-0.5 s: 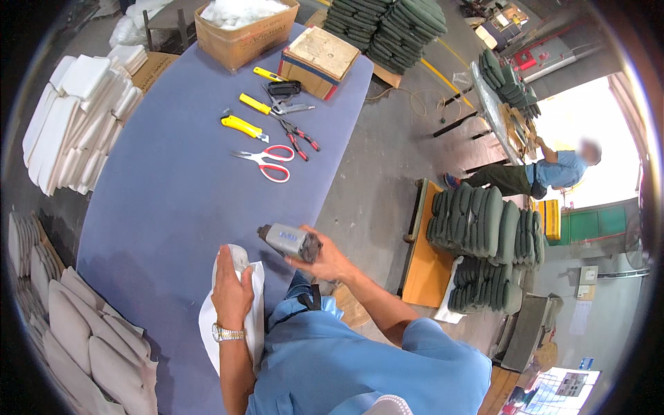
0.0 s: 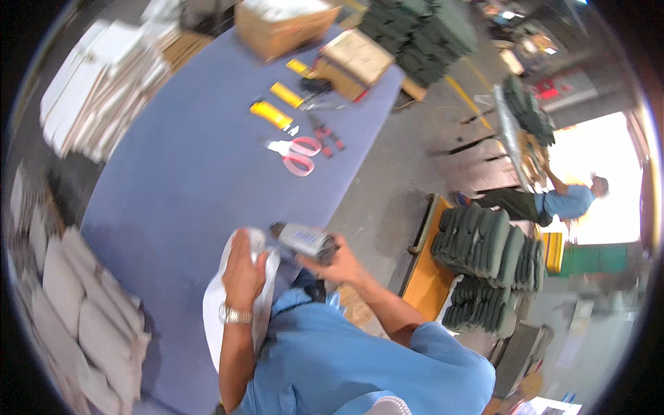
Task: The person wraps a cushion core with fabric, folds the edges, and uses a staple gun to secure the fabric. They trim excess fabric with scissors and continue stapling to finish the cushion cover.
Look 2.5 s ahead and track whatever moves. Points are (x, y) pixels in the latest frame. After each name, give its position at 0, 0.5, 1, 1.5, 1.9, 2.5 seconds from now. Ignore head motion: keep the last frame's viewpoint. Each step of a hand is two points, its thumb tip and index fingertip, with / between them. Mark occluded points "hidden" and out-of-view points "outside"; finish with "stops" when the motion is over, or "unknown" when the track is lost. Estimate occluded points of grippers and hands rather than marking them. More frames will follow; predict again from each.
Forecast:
gray pneumatic staple gun: (304, 242) (308, 254) (291, 260) (288, 255) (276, 248) (291, 250)
left hand: (264, 254)/(244, 230) (269, 257)/(247, 230) (262, 261)/(246, 231) (265, 270)/(248, 230) (254, 260)/(238, 225) (258, 249)/(236, 230)
right hand: (300, 260)/(304, 236) (303, 271)/(301, 252) (297, 277)/(291, 250) (293, 271)/(284, 253) (279, 264)/(276, 244) (291, 265)/(292, 243)

